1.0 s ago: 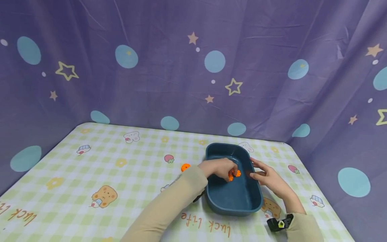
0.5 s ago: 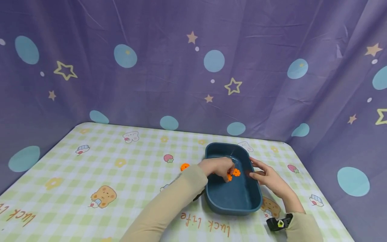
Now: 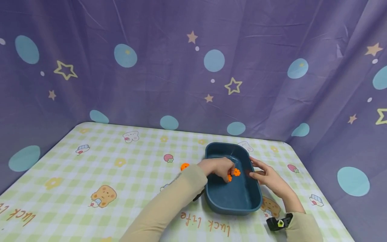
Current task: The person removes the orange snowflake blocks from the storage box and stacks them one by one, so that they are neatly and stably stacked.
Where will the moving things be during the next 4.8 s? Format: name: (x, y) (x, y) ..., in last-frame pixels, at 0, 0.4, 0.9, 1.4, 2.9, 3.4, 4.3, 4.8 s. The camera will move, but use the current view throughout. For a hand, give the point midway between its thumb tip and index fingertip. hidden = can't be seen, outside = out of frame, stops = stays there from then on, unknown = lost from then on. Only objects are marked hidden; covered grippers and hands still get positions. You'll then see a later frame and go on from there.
orange snowflake block: (229, 178) (230, 177) (229, 173) (222, 169) (190, 161) (186, 165) stops
left hand: (225, 179) (225, 178) (225, 175) (219, 171) (187, 162) (184, 166) (184, 168) (189, 160)

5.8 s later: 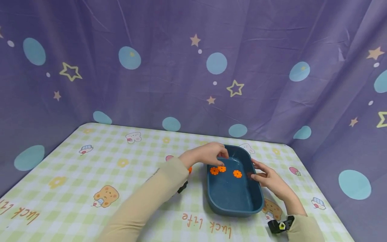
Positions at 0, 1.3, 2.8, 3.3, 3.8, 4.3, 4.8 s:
orange snowflake block: (238, 174) (238, 174) (233, 179) (232, 176) (226, 170) (218, 164) (204, 159)
left hand: (222, 163) (236, 178) (229, 180) (228, 178) (224, 173) (216, 166) (202, 161)

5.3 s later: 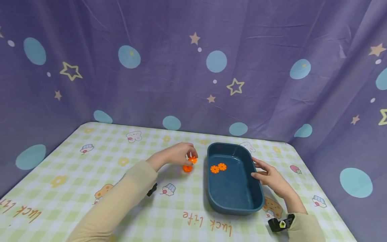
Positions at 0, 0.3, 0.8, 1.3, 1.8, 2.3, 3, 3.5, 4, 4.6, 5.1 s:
orange snowflake block: (193, 160) (190, 162) (188, 165) stops
left hand: (190, 162) (187, 164) (186, 167) (186, 168) (187, 167) (198, 159) (218, 164) (222, 168) (222, 171) (220, 171) (223, 168)

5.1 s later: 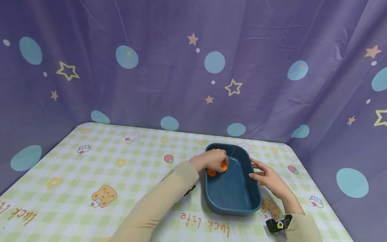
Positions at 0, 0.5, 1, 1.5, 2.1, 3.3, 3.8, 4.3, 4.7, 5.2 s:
orange snowflake block: (224, 167) (223, 161) (216, 159) (203, 157) (190, 162) (187, 166) stops
left hand: (221, 169) (221, 163) (213, 161) (201, 159) (187, 163) (185, 168) (185, 168) (185, 166) (191, 157) (212, 162)

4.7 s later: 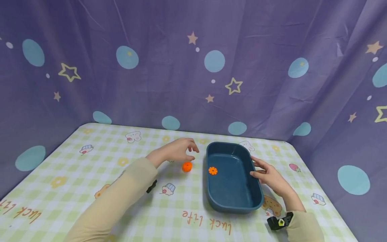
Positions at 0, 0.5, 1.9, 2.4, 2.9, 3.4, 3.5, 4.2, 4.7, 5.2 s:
orange snowflake block: (213, 171) (213, 171) (216, 173) (216, 174) (220, 172) (223, 169) (223, 167) (214, 161) (199, 158) (190, 163)
left hand: (192, 156) (213, 160) (210, 174) (209, 174) (215, 173) (220, 170) (220, 169) (210, 162) (196, 160) (187, 164)

